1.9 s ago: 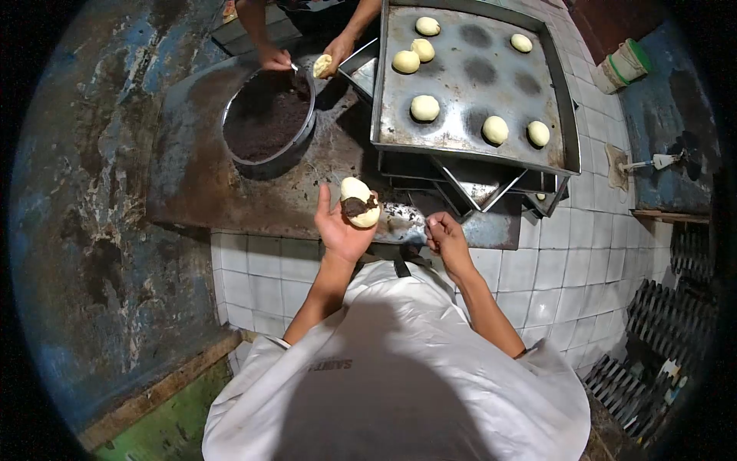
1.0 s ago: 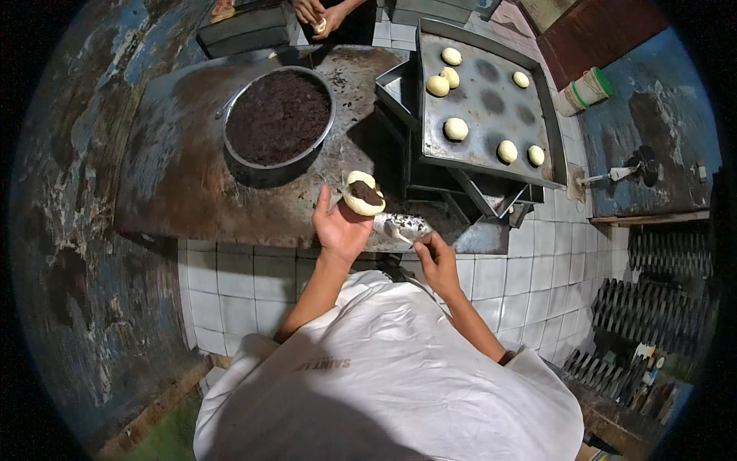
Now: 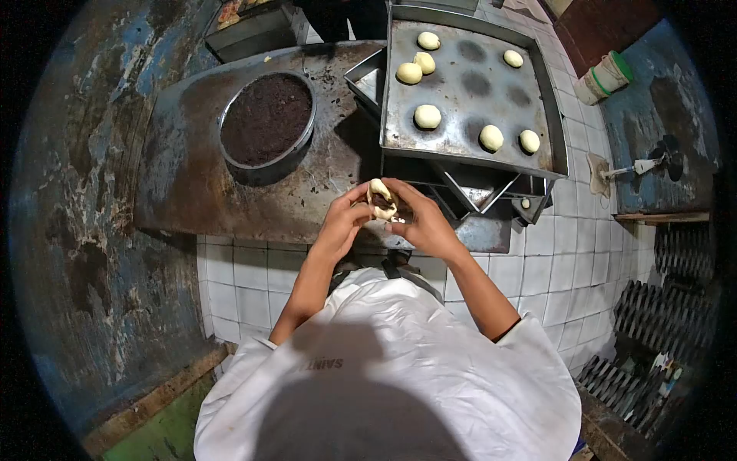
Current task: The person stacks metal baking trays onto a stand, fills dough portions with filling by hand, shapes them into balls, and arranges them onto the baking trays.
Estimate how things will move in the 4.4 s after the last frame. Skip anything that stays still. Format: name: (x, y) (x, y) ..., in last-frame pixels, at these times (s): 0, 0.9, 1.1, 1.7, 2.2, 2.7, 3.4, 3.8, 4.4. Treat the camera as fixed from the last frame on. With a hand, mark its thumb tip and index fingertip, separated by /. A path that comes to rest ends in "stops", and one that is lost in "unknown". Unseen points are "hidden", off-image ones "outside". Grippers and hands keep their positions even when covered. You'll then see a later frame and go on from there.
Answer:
pale dough portion: (381, 199) (320, 194) (287, 191) (264, 201) (254, 207) (289, 195) (455, 130) (519, 112) hidden
left hand: (373, 208)/(379, 185) (298, 204)/(306, 178) (274, 185)/(280, 169) (243, 197)/(254, 183) (224, 200)/(237, 188) (267, 193)/(282, 183) (412, 175)/(427, 196) (397, 184)/(406, 167) (311, 243)/(313, 233)
right hand: (391, 225)/(388, 179) (319, 194)/(325, 186) (284, 212)/(280, 184) (257, 204)/(265, 191) (252, 208)/(257, 196) (275, 202)/(279, 189) (409, 193)/(417, 168) (518, 122)/(518, 103) (504, 74)/(522, 61)

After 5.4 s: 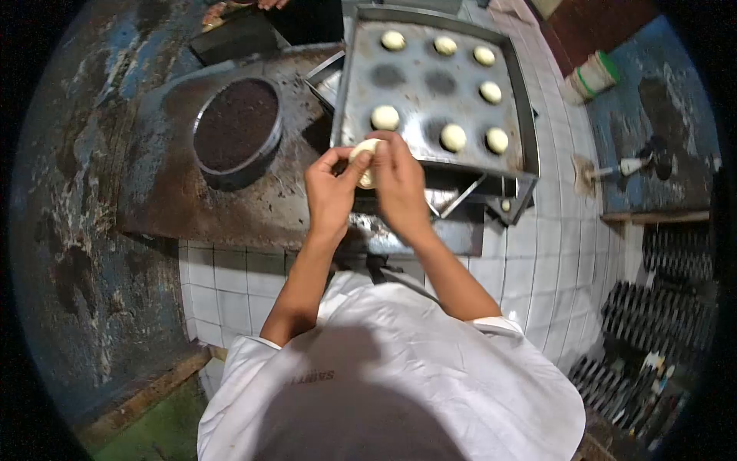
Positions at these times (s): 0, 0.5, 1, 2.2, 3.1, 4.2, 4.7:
pale dough portion: (366, 161) (302, 228) (237, 210) (307, 192) (323, 207) (252, 210) (249, 198)
metal spoon: hidden hidden (236, 157) (352, 222) hidden hidden hidden
left hand: (363, 154)/(365, 153) (269, 215)/(294, 210) (209, 205)/(218, 199) (267, 176)/(286, 168) (316, 224)/(311, 196) (196, 206)/(208, 195) (202, 207)/(218, 196)
right hand: (385, 143)/(375, 143) (388, 236)/(393, 223) (252, 161)/(245, 155) (360, 221)/(361, 223) (329, 220)/(323, 191) (218, 231)/(226, 203) (206, 221)/(201, 204)

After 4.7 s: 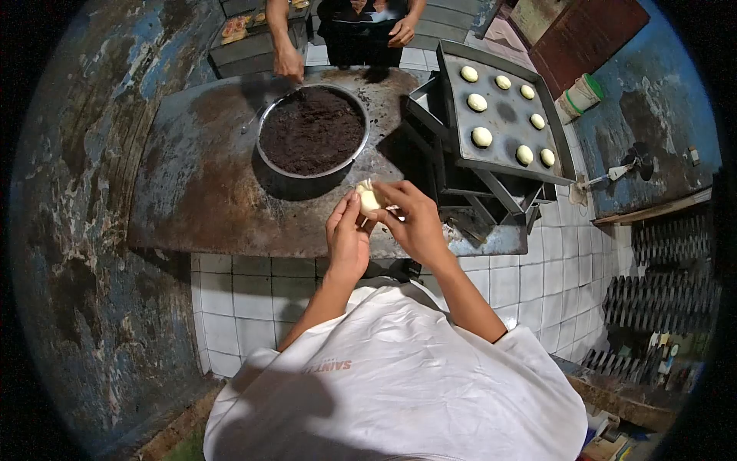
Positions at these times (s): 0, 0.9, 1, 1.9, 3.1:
pale dough portion: (370, 198) (385, 202) (397, 201) (492, 204) (510, 114)
left hand: (353, 196)/(365, 187) (380, 186)/(391, 183) (395, 182)/(407, 178) (529, 175)/(527, 175) (381, 252)/(382, 249)
right hand: (380, 208)/(376, 188) (406, 192)/(405, 176) (406, 193)/(409, 182) (519, 197)/(507, 188) (563, 145)/(583, 142)

